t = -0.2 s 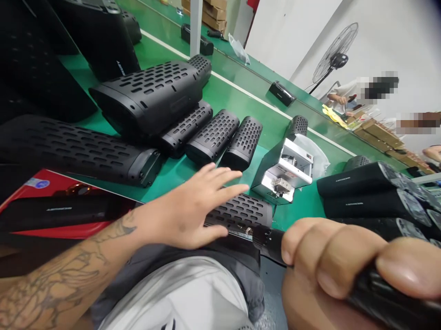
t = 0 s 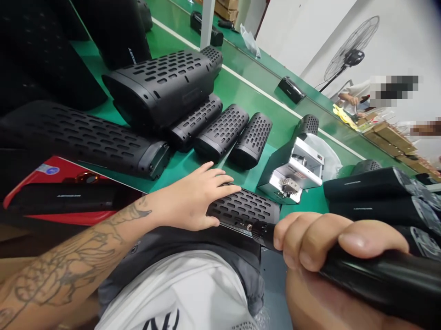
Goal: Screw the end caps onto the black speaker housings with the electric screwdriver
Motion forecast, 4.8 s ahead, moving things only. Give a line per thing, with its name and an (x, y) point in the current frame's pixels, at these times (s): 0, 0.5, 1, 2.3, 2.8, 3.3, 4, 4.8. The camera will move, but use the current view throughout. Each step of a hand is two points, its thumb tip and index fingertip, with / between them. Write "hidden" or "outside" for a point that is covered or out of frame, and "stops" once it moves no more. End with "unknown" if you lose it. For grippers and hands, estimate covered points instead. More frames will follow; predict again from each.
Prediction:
black electric screwdriver: (351, 264) (301, 246) (282, 251) (382, 219) (362, 189) (322, 255) (198, 237) (200, 238)
left hand: (216, 217)/(239, 192) (218, 217)/(239, 192) (222, 223)/(238, 192) (222, 217)/(236, 191) (205, 217)/(214, 171) (210, 218)/(217, 172) (214, 222)/(219, 174) (216, 226)/(220, 173)
right hand: (423, 294)/(347, 254) (350, 290)/(296, 235) (258, 266)/(286, 244) outside/(392, 203) (380, 186)/(343, 178) unknown

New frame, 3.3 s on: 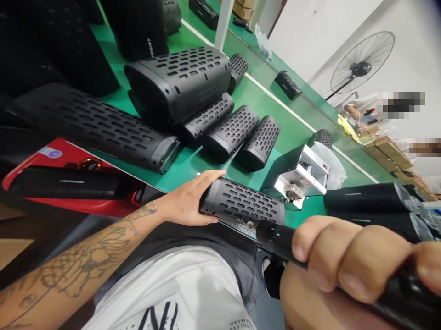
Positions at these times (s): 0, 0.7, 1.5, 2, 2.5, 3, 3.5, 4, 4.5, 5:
black electric screwdriver: (348, 266) (246, 241) (235, 240) hidden (362, 192) (420, 228) (391, 259) (364, 236) (348, 250) (374, 201)
black perforated speaker housing: (243, 204) (234, 201) (233, 201) (233, 207) (233, 233) (233, 194) (234, 193) (236, 192) (235, 194) (238, 199)
left hand: (214, 217)/(225, 172) (218, 220)/(228, 174) (220, 225)/(229, 173) (214, 227)/(215, 184) (213, 258)/(247, 261) (237, 215)/(257, 190) (240, 214)/(259, 186) (241, 214)/(259, 185) (242, 216)/(259, 186) (249, 223)/(260, 189)

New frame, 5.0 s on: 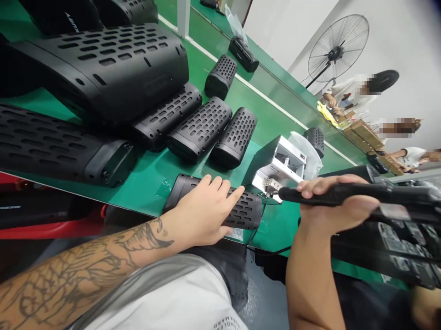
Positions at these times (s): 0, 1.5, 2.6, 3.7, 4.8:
black electric screwdriver: (345, 195) (291, 292) (289, 267) (360, 207) (337, 198)
left hand: (228, 227)/(239, 189) (212, 226)/(227, 185) (211, 227)/(226, 187) (182, 224)/(188, 175) (185, 222)/(188, 179)

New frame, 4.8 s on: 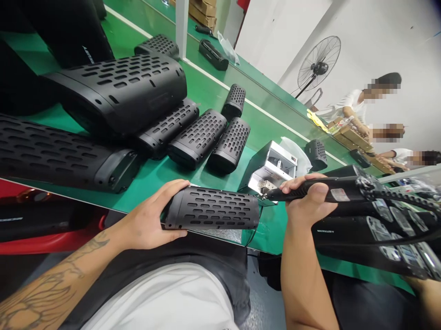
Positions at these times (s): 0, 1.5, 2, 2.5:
black electric screwdriver: (320, 191) hidden hidden (137, 287)
left hand: (185, 226)/(187, 184) (200, 242)/(211, 247) (185, 236)/(193, 184) (187, 238)/(195, 190)

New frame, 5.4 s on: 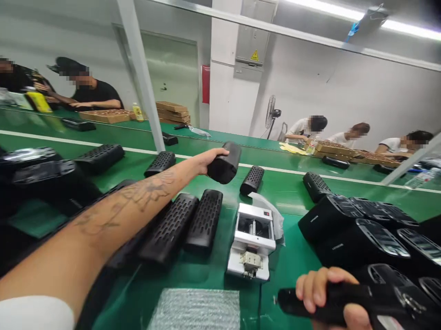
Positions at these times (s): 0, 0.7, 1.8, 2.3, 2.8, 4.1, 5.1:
black electric screwdriver: hidden (273, 263) outside outside (285, 319) outside outside
black perforated speaker housing: (224, 162) (190, 329) (194, 324) (205, 329) (200, 325) (198, 323) (201, 326)
left hand: (233, 155)/(226, 158) outside/(196, 309) outside/(197, 306) outside/(201, 310) outside/(199, 305) outside/(149, 312) outside/(148, 314)

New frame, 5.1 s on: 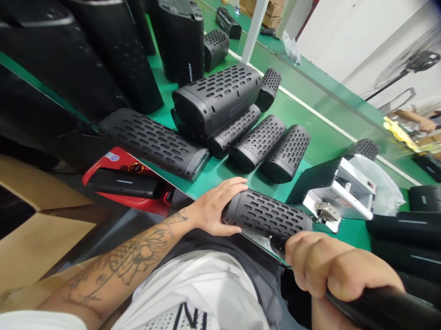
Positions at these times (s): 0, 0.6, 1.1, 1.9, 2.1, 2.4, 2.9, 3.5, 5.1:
black electric screwdriver: (358, 289) outside outside outside outside outside outside outside hidden
black perforated speaker housing: (266, 216) (264, 217) (261, 217) (265, 217) (264, 216) (264, 216) (265, 216) (265, 216) (283, 223)
left hand: (238, 231)/(248, 188) (239, 231)/(248, 191) (236, 223)/(245, 190) (233, 226)/(244, 188) (234, 226)/(244, 188) (234, 226)/(244, 188) (235, 225)/(244, 189) (236, 225)/(245, 189) (283, 243)/(286, 250)
right hand: outside/(338, 302) outside outside/(418, 228) outside outside outside/(440, 231) outside/(440, 230) outside/(417, 221) unknown

